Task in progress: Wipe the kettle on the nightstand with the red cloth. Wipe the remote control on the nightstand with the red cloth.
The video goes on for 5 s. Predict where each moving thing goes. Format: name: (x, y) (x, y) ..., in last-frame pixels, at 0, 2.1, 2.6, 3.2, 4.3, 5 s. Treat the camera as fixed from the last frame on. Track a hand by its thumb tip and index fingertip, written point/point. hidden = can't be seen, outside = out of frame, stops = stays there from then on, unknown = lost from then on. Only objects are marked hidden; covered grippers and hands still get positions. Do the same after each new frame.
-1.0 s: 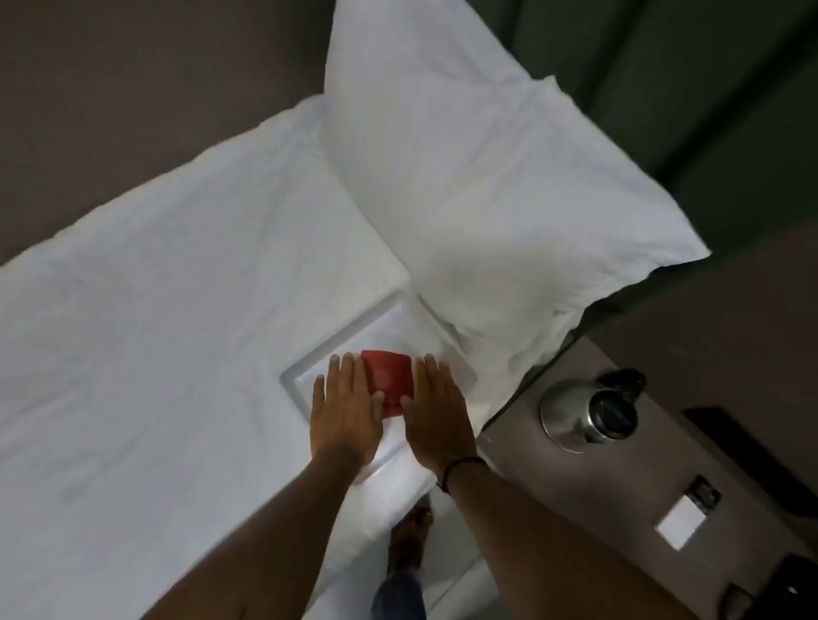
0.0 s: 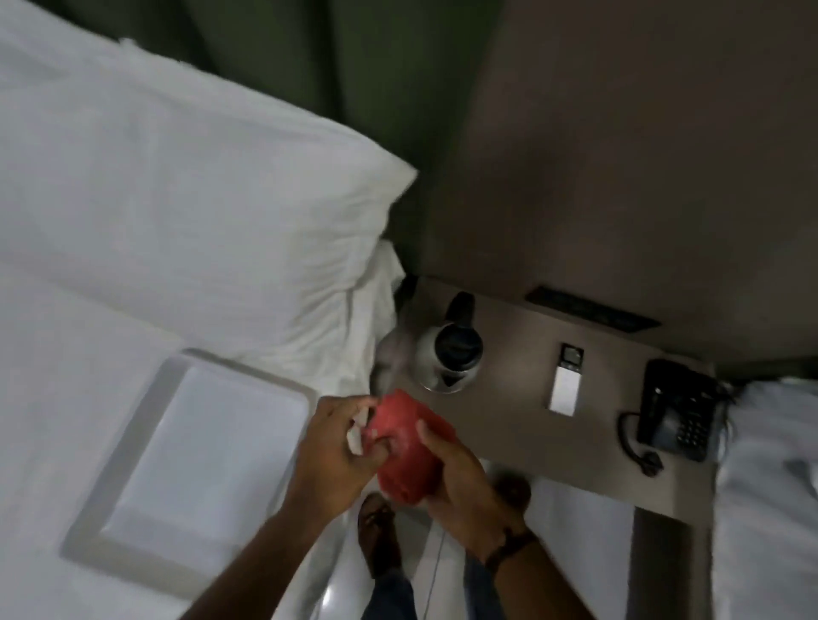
red cloth: (408, 445) (547, 436) (491, 353) (483, 387) (573, 356) (574, 362)
left hand: (391, 447)/(376, 403) (501, 390)/(483, 325) (493, 349)/(462, 301) (495, 350)/(458, 303) (580, 416)/(543, 376) (568, 421)/(543, 376)
right hand: (404, 422)/(399, 412) (563, 423)/(552, 412) (489, 353)/(491, 335) (488, 378)/(477, 372) (562, 370)/(566, 348) (566, 376)/(561, 355)

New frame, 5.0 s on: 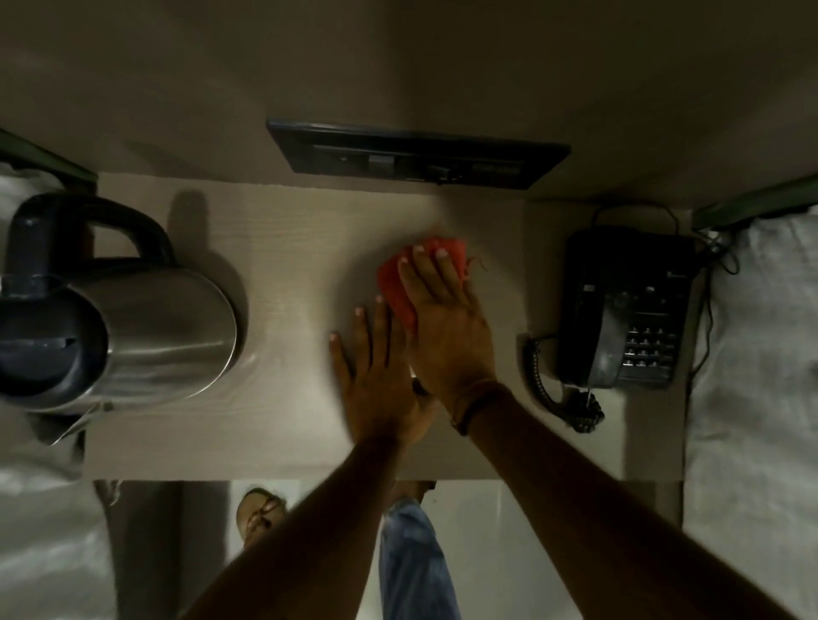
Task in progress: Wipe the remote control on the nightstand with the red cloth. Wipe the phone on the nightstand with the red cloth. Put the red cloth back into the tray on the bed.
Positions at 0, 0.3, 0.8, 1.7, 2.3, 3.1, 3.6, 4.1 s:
red cloth: (419, 275) (435, 379) (661, 241) (780, 408) (642, 352) outside outside outside
left hand: (444, 371)/(389, 306) (443, 359)/(392, 306) (629, 401)/(562, 285) (624, 384)/(553, 287) (617, 389)/(551, 288) outside/(442, 595) unknown
right hand: (398, 311)/(404, 263) (427, 395)/(414, 367) (653, 254)/(659, 215) (772, 386)/(741, 366) (626, 381)/(638, 329) outside outside outside

